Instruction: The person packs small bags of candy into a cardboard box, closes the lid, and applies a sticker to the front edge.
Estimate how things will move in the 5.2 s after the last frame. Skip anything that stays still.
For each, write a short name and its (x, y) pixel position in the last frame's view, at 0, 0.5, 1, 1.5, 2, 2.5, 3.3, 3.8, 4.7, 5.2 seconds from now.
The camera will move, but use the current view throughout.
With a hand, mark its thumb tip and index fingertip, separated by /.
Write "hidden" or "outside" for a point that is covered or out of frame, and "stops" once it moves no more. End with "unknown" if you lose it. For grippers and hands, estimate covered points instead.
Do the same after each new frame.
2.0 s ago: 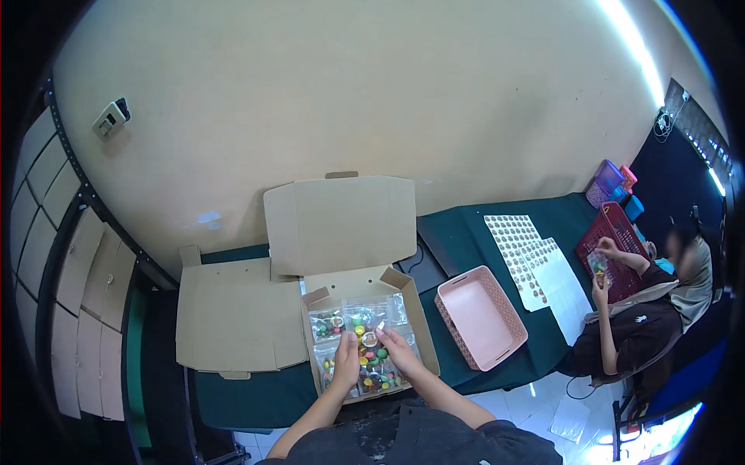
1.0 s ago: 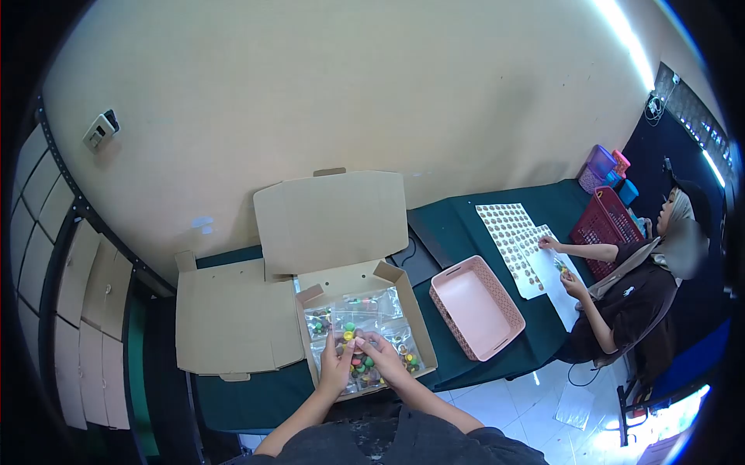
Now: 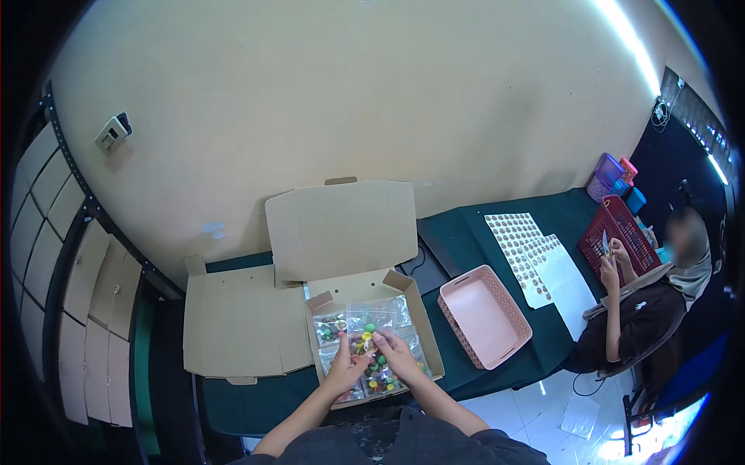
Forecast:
clear zip bag of colorful candy: (368, 339) (366, 341) (367, 347) (365, 352) (349, 370) (314, 374) (340, 376) (369, 366) (373, 363) (371, 356)
left hand: (369, 354)/(359, 337) (361, 343)/(359, 338) (371, 356)/(362, 340) (356, 348)/(355, 338) (354, 380)/(347, 360) (287, 368)/(286, 345) (336, 371)/(336, 371) (359, 359)/(364, 356) (365, 353)/(366, 347) (371, 363)/(373, 353)
right hand: (373, 340)/(370, 333) (371, 342)/(368, 335) (371, 346)/(368, 338) (373, 347)/(367, 340) (362, 344)/(357, 348) (332, 367)/(321, 361) (350, 370)/(353, 365) (379, 360)/(377, 357) (376, 342)/(376, 330) (391, 327)/(380, 334)

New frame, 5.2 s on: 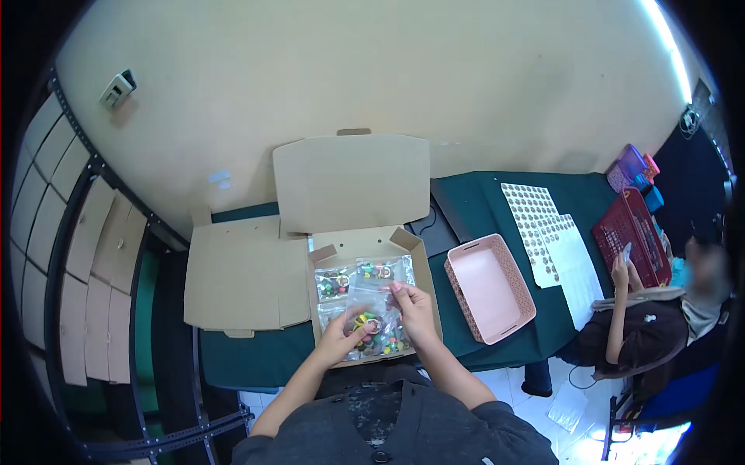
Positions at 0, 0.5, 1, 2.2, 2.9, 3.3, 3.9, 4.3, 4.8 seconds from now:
clear zip bag of colorful candy: (368, 317) (367, 316) (381, 315) (373, 305) (378, 303) (366, 294) (369, 308) (362, 315) (356, 279)
left hand: (367, 324)/(370, 313) (357, 314)/(364, 307) (389, 331)/(378, 303) (375, 296)/(369, 282) (379, 319)/(370, 279) (360, 303)/(356, 298) (358, 309)/(356, 303) (352, 310)/(347, 300) (338, 306)/(331, 293)
right hand: (392, 289)/(380, 294) (376, 308)/(364, 300) (392, 294)/(388, 289) (373, 278)/(388, 252) (409, 273)/(400, 275) (403, 281)/(410, 266) (391, 297)/(393, 282) (386, 312)/(378, 309) (378, 273)/(375, 270)

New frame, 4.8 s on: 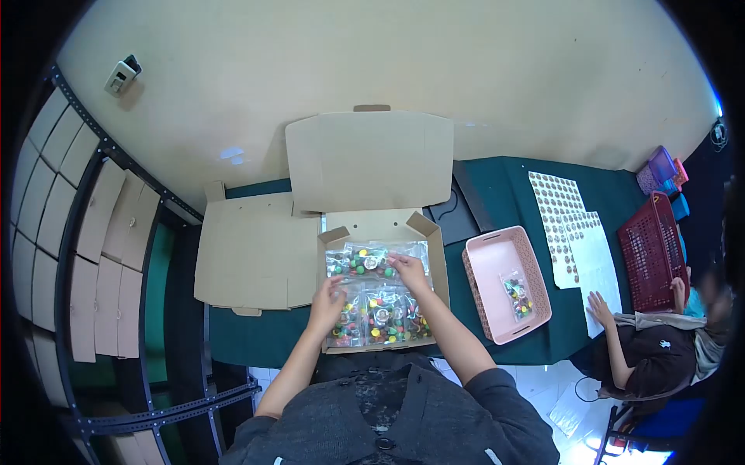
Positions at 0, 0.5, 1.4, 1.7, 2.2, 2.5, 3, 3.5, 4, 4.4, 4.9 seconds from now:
clear zip bag of colorful candy: (368, 263) (348, 266) stops
clear zip bag of colorful candy: (518, 298) (518, 298) (466, 255) (387, 279) (389, 292) (388, 296) (378, 309) (353, 306) (311, 292) (325, 279) (324, 294)
left hand: (345, 292)/(339, 278) (356, 316)/(353, 300) (374, 290)/(372, 269) (386, 284)/(388, 282) (386, 296)/(388, 288) (388, 304)/(386, 286) (389, 332)/(383, 289) (364, 325)/(364, 290) (334, 305)/(329, 273) (346, 297)/(338, 266) (348, 310)/(342, 276)
right hand: (390, 259)/(388, 255) (400, 255)/(415, 236) (461, 264)/(464, 256) (392, 287)/(391, 278) (398, 296)/(392, 288) (397, 297)/(391, 289) (393, 309)/(390, 298) (370, 309)/(372, 298) (333, 293)/(333, 281) (346, 280)/(346, 273) (345, 290)/(343, 282)

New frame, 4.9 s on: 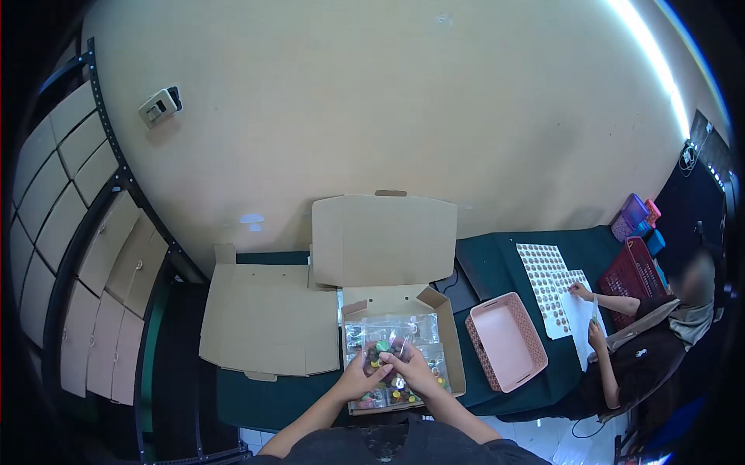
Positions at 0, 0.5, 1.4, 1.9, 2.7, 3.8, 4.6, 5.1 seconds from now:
clear zip bag of colorful candy: (383, 353) (378, 362) (388, 380) (386, 365) (382, 380) (402, 372) (394, 365) (394, 368)
left hand: (389, 370)/(381, 342) (382, 376)/(378, 351) (379, 371)/(383, 361) (363, 365)/(358, 340) (370, 370)/(378, 365) (394, 378)/(392, 360) (387, 373)/(387, 357) (396, 387)/(390, 356)
right hand: (389, 352)/(383, 347) (395, 356)/(389, 341) (395, 374)/(392, 367) (411, 361)/(399, 354) (400, 366)/(387, 364) (434, 352)/(414, 355) (398, 367)/(391, 353) (399, 367)/(394, 355)

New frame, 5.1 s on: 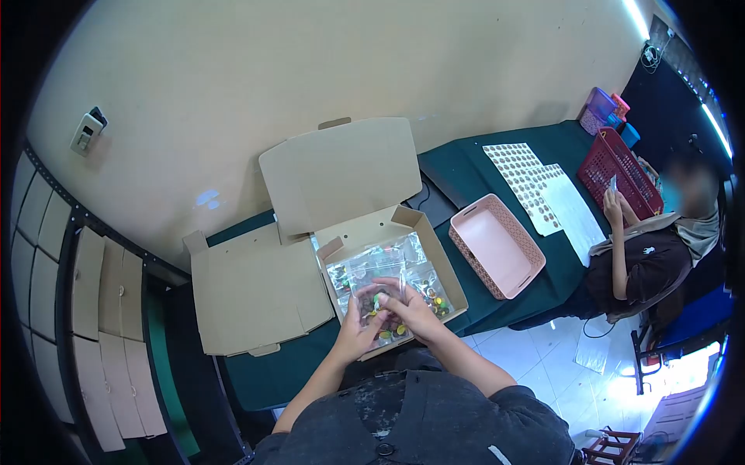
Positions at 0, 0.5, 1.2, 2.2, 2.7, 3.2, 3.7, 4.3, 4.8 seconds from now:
clear zip bag of colorful candy: (380, 299) (383, 305) (366, 325) (369, 316) (364, 306) (342, 297) (354, 308) (361, 310) (386, 252)
left hand: (388, 319)/(372, 287) (372, 308)/(371, 293) (360, 316)/(352, 301) (359, 306)/(360, 306) (339, 301)/(337, 291) (353, 304)/(344, 288) (361, 308)/(352, 287) (359, 306)/(362, 299) (370, 297)/(364, 271)
right hand: (384, 296)/(375, 284) (388, 303)/(379, 287) (380, 305)/(371, 305) (373, 302)/(370, 302) (390, 278)/(381, 284) (372, 291)/(374, 270) (369, 306)/(362, 296) (382, 302)/(384, 303) (427, 242)/(434, 239)

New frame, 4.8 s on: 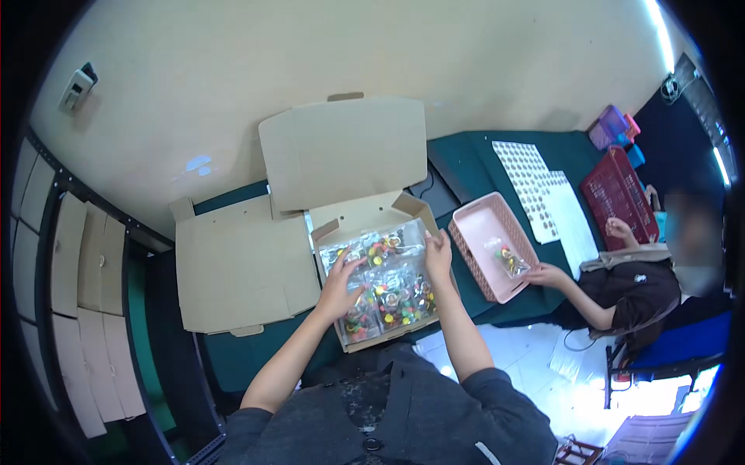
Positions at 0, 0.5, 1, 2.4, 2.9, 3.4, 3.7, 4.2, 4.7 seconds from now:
clear zip bag of colorful candy: (509, 259) (509, 259) (500, 260) (374, 298) (371, 303) (375, 301) (379, 308) (363, 329) (368, 329)
left hand: (365, 288)/(361, 261) (358, 284)/(355, 256) (365, 316)/(369, 306) (366, 290)/(367, 283) (351, 288)/(360, 288) (382, 311)/(375, 287) (384, 322)/(375, 290) (352, 299)/(351, 298) (373, 315)/(363, 278)
right hand: (428, 235)/(436, 233) (423, 254)/(428, 239) (494, 276)/(516, 260) (390, 286)/(381, 276) (391, 285)/(373, 279) (387, 284)/(374, 279) (393, 280)/(382, 275) (382, 293)/(369, 292) (369, 306)/(365, 281)

